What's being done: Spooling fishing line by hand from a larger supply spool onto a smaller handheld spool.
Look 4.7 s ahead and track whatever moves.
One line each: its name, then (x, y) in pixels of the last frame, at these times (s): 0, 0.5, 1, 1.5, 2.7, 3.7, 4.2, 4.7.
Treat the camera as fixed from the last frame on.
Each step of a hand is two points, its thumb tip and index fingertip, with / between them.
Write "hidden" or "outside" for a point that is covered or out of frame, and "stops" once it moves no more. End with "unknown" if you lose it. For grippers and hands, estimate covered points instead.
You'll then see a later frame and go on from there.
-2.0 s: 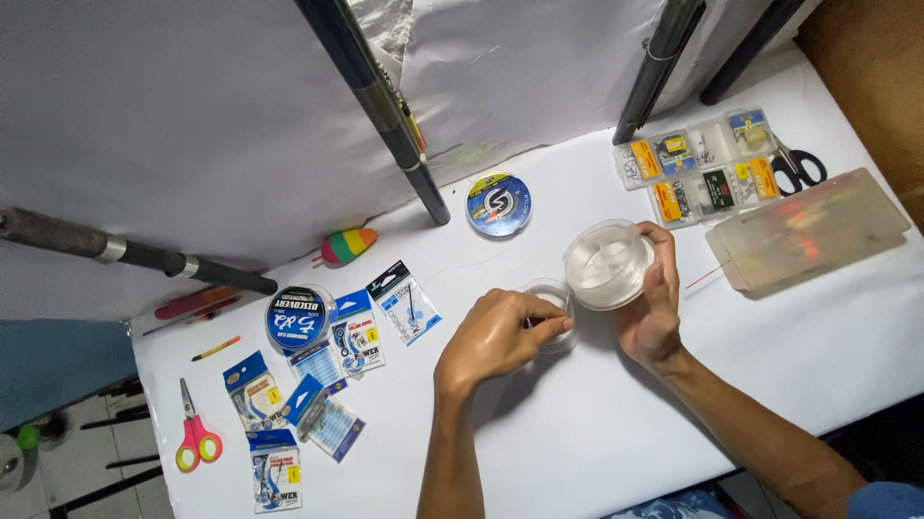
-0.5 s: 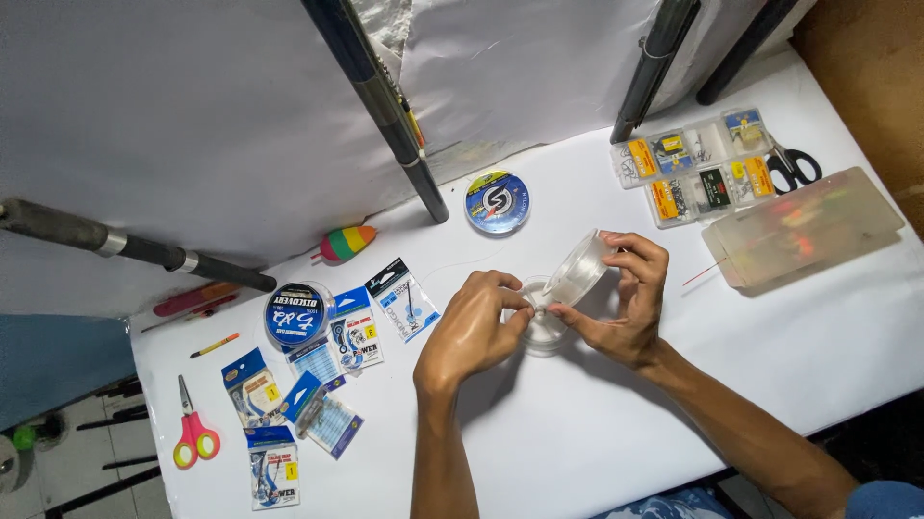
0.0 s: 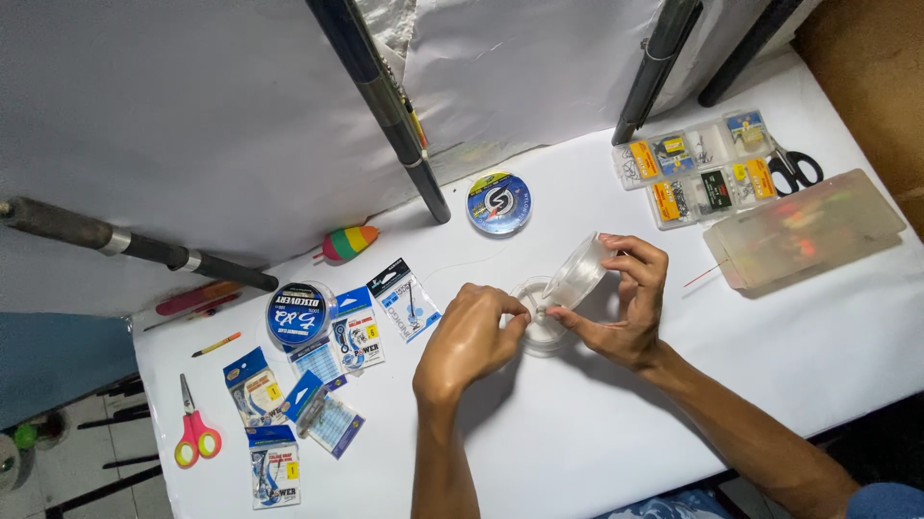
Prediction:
clear fishing line spool with purple label: (577, 274) (576, 281) (575, 323) (589, 299) (602, 285) (608, 261) (583, 270) (584, 278)
left hand: (522, 324)/(525, 325) (531, 344)/(516, 365) (550, 302)/(557, 300) (547, 292)/(550, 298) (528, 268)/(536, 278) (583, 311)/(589, 318) (576, 320)/(577, 334) (556, 314)/(557, 323)
right hand: (551, 307)/(610, 264) (545, 315)/(585, 258) (588, 325)/(555, 281) (572, 319)/(567, 263) (572, 310)/(585, 252) (658, 263)/(625, 212) (576, 301)/(610, 238) (569, 307)/(590, 241)

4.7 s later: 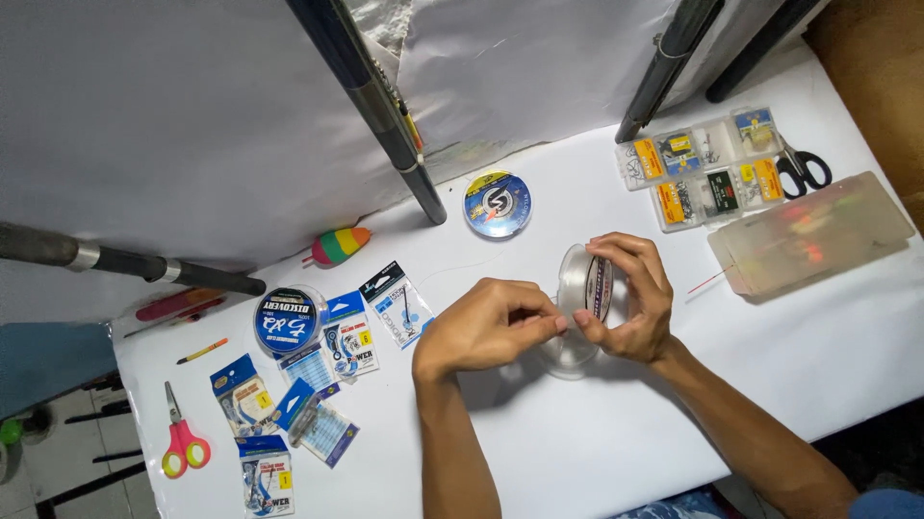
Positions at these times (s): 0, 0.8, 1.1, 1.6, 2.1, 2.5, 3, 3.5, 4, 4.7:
clear fishing line spool with purple label: (586, 287) (590, 277) (586, 275) (593, 275) (614, 271) (623, 267) (598, 313) (631, 276) (591, 271) (610, 260)
left hand: (557, 327)/(558, 335) (543, 337)/(545, 349) (583, 352)/(595, 347) (555, 298)/(568, 297) (536, 273)/(540, 277) (529, 280)/(528, 283) (499, 253)/(497, 260) (562, 329)/(562, 335) (583, 348)/(575, 363) (576, 322)/(557, 251)
right hand: (570, 317)/(592, 248) (559, 297)/(584, 244) (557, 296)/(582, 246) (581, 293)/(597, 235) (611, 288)/(622, 228) (625, 281)/(634, 220) (608, 328)/(570, 274) (682, 252)/(608, 227) (631, 270)/(611, 222) (665, 248)/(626, 216)

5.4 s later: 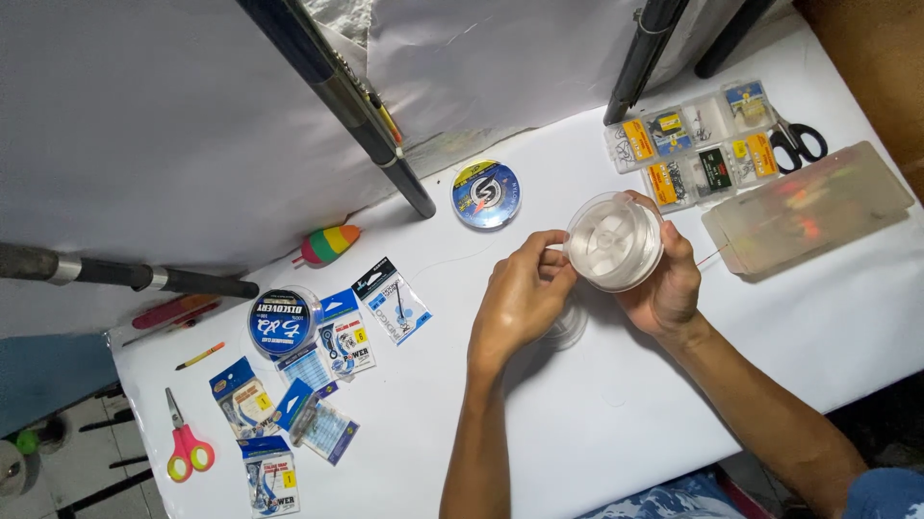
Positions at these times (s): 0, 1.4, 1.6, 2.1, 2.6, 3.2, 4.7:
clear fishing line spool with purple label: (615, 242) (576, 272) (575, 279) (600, 292) (621, 268) (606, 252) (601, 275)
left hand: (573, 270)/(568, 240) (556, 283)/(569, 292) (548, 274)/(561, 280) (544, 264)/(553, 271) (555, 294)/(562, 297) (581, 322)/(582, 337) (560, 283)/(569, 269)
right hand: (670, 223)/(628, 198) (570, 298)/(585, 234) (582, 296)/(586, 234) (620, 297)/(580, 245) (666, 240)/(582, 227) (657, 230)/(602, 201) (588, 290)/(577, 238)

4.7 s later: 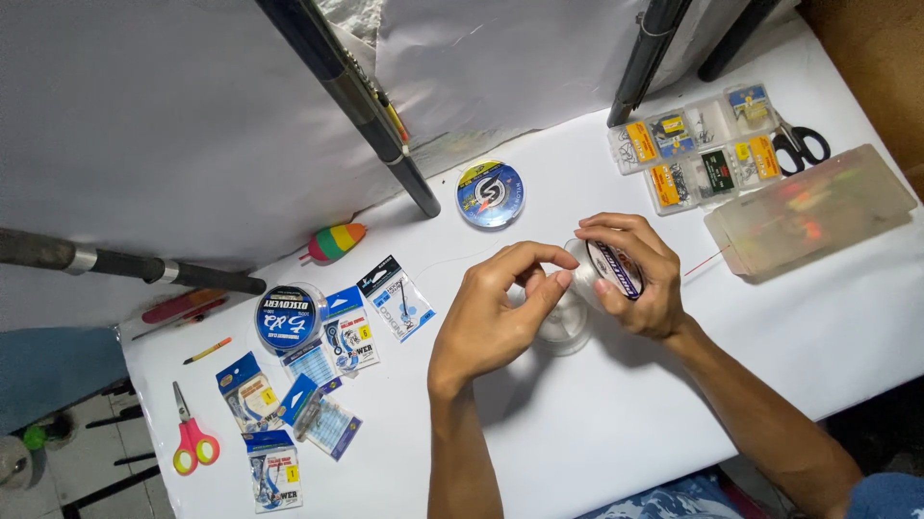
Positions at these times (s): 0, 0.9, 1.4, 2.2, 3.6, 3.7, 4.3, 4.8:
clear fishing line spool with purple label: (605, 271) (599, 266) (611, 295) (616, 248) (580, 288) (580, 298) (630, 260) (609, 248)
left hand: (565, 277)/(573, 264) (533, 261)/(550, 243) (500, 228)/(514, 213) (584, 300)/(591, 309) (556, 266)/(566, 271) (552, 263)/(562, 266) (556, 280)/(566, 284) (590, 307)/(588, 324)
right hand: (593, 286)/(581, 235) (570, 280)/(582, 228) (649, 272)/(570, 259) (671, 225)/(601, 199) (581, 304)/(560, 241) (590, 307)/(555, 251) (682, 233)/(594, 210) (665, 230)/(596, 198)

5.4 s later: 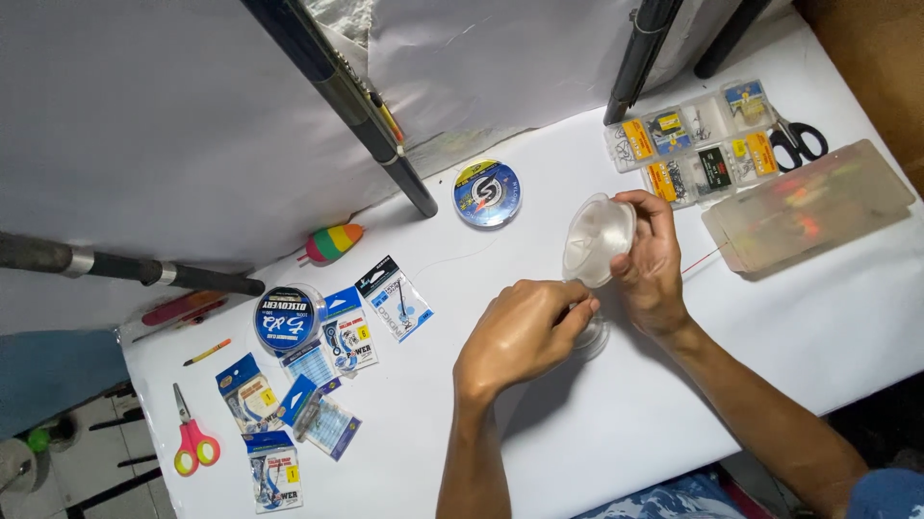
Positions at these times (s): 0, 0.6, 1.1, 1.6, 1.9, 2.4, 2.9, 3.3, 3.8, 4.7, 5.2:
clear fishing line spool with purple label: (598, 241) (573, 285) (597, 298) (616, 266) (606, 258) (607, 244) (599, 244) (594, 250) (601, 240) (614, 278) (621, 259)
left hand: (588, 307)/(587, 324) (557, 278)/(568, 284) (547, 262)/(558, 268) (564, 294)/(569, 305) (581, 304)/(585, 316) (584, 308)/(582, 321) (586, 308)/(580, 329) (576, 300)/(582, 310) (560, 285)/(569, 297) (540, 254)/(551, 258) (560, 273)/(567, 273)
right hand: (618, 257)/(628, 196) (569, 307)/(565, 238) (630, 285)/(566, 245) (658, 237)/(582, 219) (654, 237)/(592, 207) (633, 257)/(623, 200) (590, 270)/(635, 213) (580, 272)/(612, 214) (576, 263)/(614, 201) (653, 245)/(566, 236) (665, 222)/(590, 210)

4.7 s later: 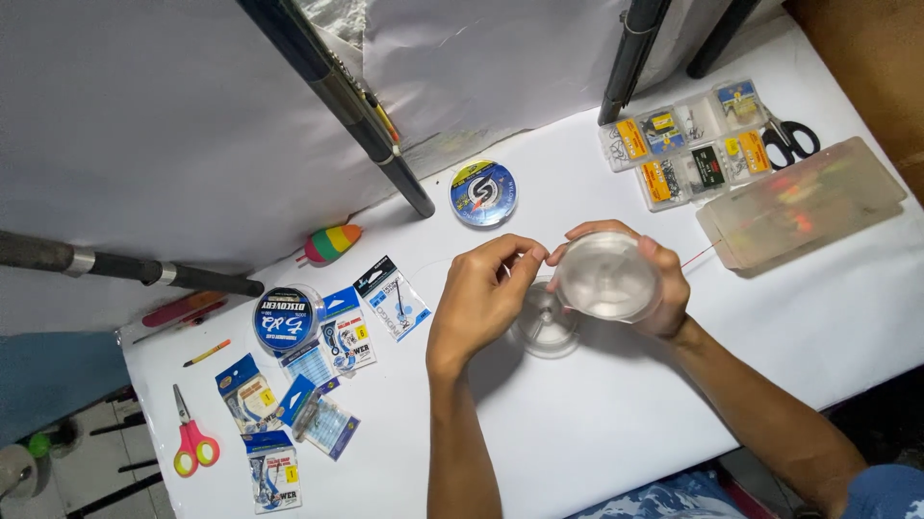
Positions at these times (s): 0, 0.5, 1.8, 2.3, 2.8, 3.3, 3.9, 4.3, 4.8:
clear fishing line spool with purple label: (608, 277) (615, 258) (606, 249) (577, 273) (578, 299) (628, 266) (625, 248) (620, 247) (614, 244)
left hand: (535, 253)/(545, 258) (555, 273)/(563, 273) (622, 324)/(607, 345) (569, 281)/(579, 283) (542, 245)/(543, 264) (562, 259)/(559, 272) (587, 305)/(589, 321) (616, 315)/(609, 329) (618, 313)/(612, 328)
right hand: (646, 243)/(560, 236) (658, 221)/(585, 211) (652, 240)/(623, 198) (587, 283)/(574, 227) (571, 317)/(554, 258) (660, 240)/(587, 220) (671, 215)/(598, 199) (666, 220)/(601, 203) (641, 240)/(628, 197)

